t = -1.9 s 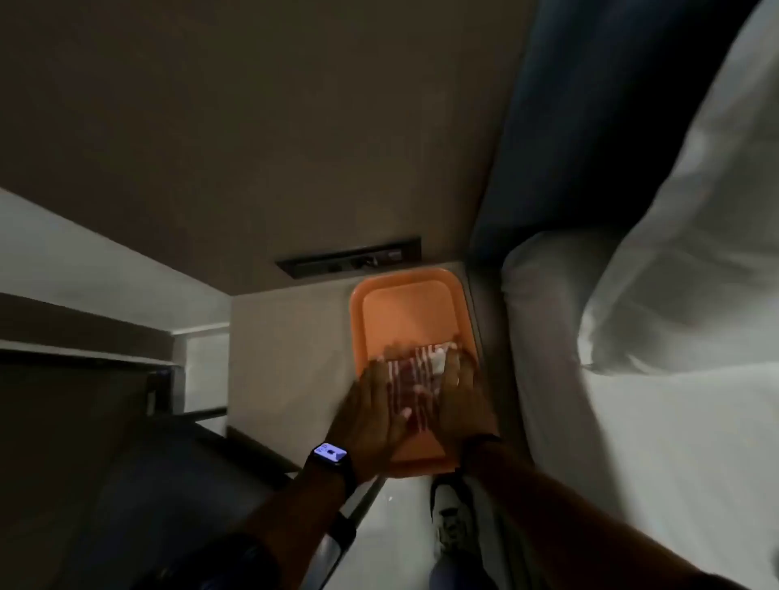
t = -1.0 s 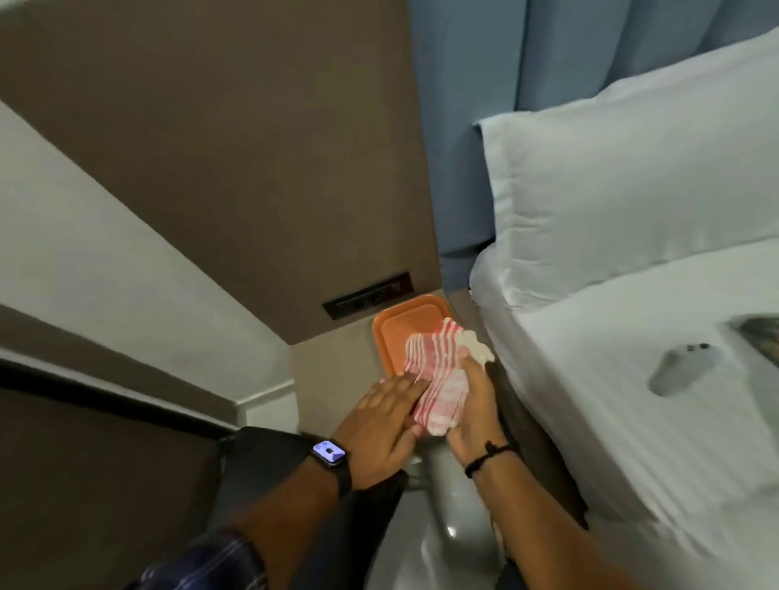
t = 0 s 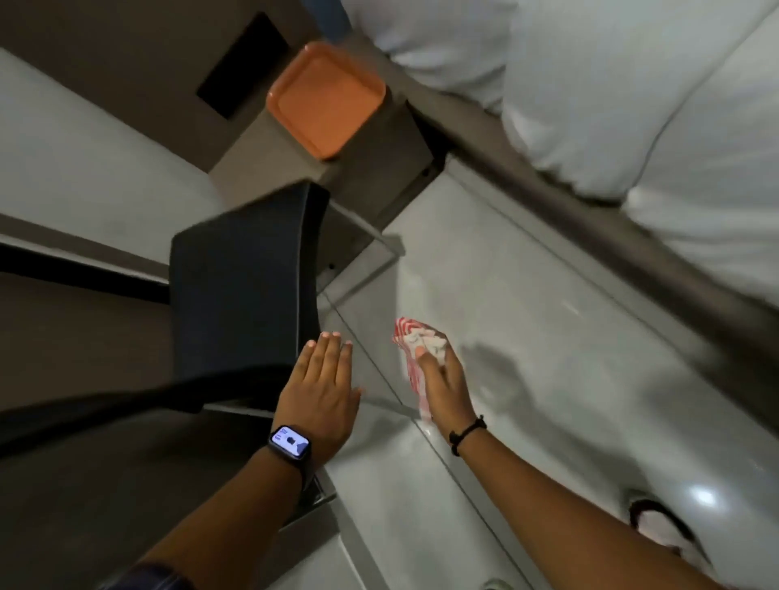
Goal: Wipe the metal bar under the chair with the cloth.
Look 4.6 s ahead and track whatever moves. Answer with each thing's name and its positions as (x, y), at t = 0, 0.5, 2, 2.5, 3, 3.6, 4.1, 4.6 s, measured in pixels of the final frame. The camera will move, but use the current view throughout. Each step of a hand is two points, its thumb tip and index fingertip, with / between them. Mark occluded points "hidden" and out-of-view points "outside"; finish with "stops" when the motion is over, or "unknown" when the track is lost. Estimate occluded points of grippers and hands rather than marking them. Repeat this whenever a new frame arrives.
red and white striped cloth: (416, 350) (360, 394) (395, 400) (361, 391) (369, 391) (378, 389) (403, 399) (403, 399)
left hand: (362, 386)/(345, 344) (354, 389)/(345, 357) (348, 393)/(336, 357) (349, 392)/(331, 359) (355, 388)/(338, 355) (352, 399)/(345, 365) (350, 398)/(338, 374) (357, 402)/(343, 382)
right hand: (414, 344)/(407, 321) (357, 398)/(360, 376) (393, 396)/(377, 389) (363, 398)/(359, 371) (360, 377)/(342, 374) (365, 380)/(349, 378) (403, 392)/(387, 398) (396, 403)/(392, 392)

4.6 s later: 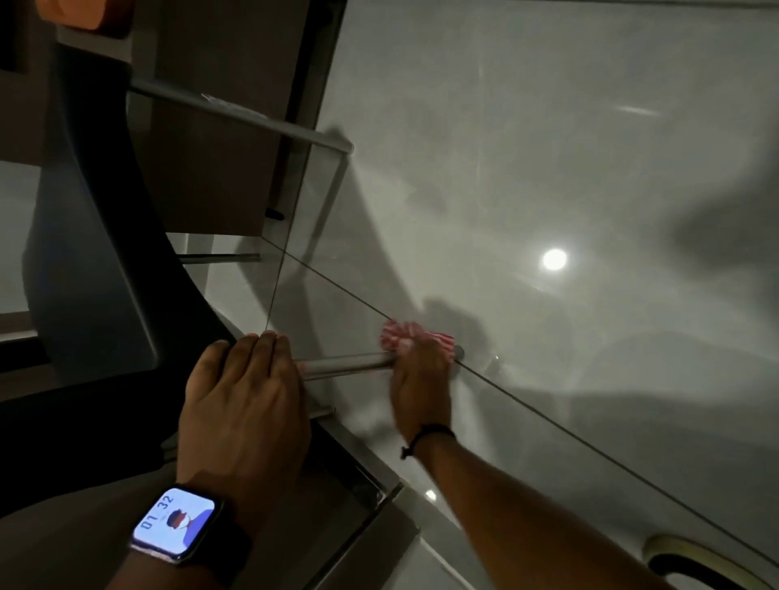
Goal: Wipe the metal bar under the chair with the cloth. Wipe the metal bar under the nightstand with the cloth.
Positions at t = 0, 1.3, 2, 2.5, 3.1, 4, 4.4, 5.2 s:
red and white striped cloth: (416, 339) (367, 329) (370, 327) (373, 350) (407, 330) (183, 39) (254, 97) (297, 119)
left hand: (297, 384)/(274, 358) (306, 376)/(286, 346) (282, 374)/(257, 324) (273, 390)/(247, 334) (285, 369)/(266, 313) (41, 10)/(34, 2) (89, 19)/(89, 17) (91, 16)/(85, 2)
right hand: (406, 349)/(398, 337) (314, 337)/(313, 322) (351, 330)/(344, 307) (346, 326)/(329, 347) (419, 319)/(394, 338) (179, 12)/(186, 52) (219, 81)/(234, 112) (277, 116)/(281, 125)

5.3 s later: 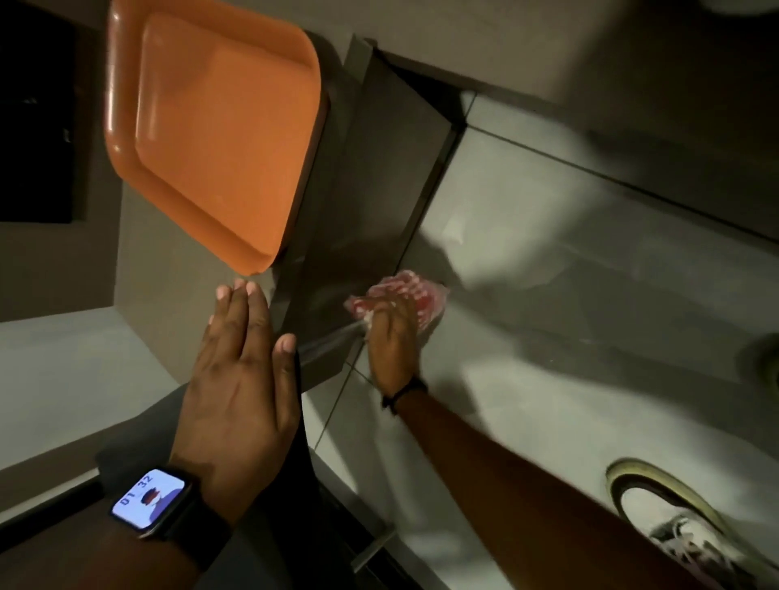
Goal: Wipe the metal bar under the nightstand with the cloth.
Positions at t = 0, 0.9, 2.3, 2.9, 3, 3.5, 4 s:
red and white striped cloth: (402, 299) (370, 302) (354, 312) (356, 311) (356, 309) (415, 283) (407, 233)
left hand: (286, 339)/(254, 285) (289, 339)/(252, 280) (286, 343)/(265, 303) (283, 338)/(261, 297) (284, 339)/(263, 297) (280, 338)/(261, 299) (265, 329)/(248, 303)
right hand: (375, 308)/(361, 307) (337, 313)/(318, 292) (313, 319)/(288, 327) (300, 325)/(273, 327) (309, 328)/(281, 327) (415, 280)/(403, 287) (440, 193)/(372, 213)

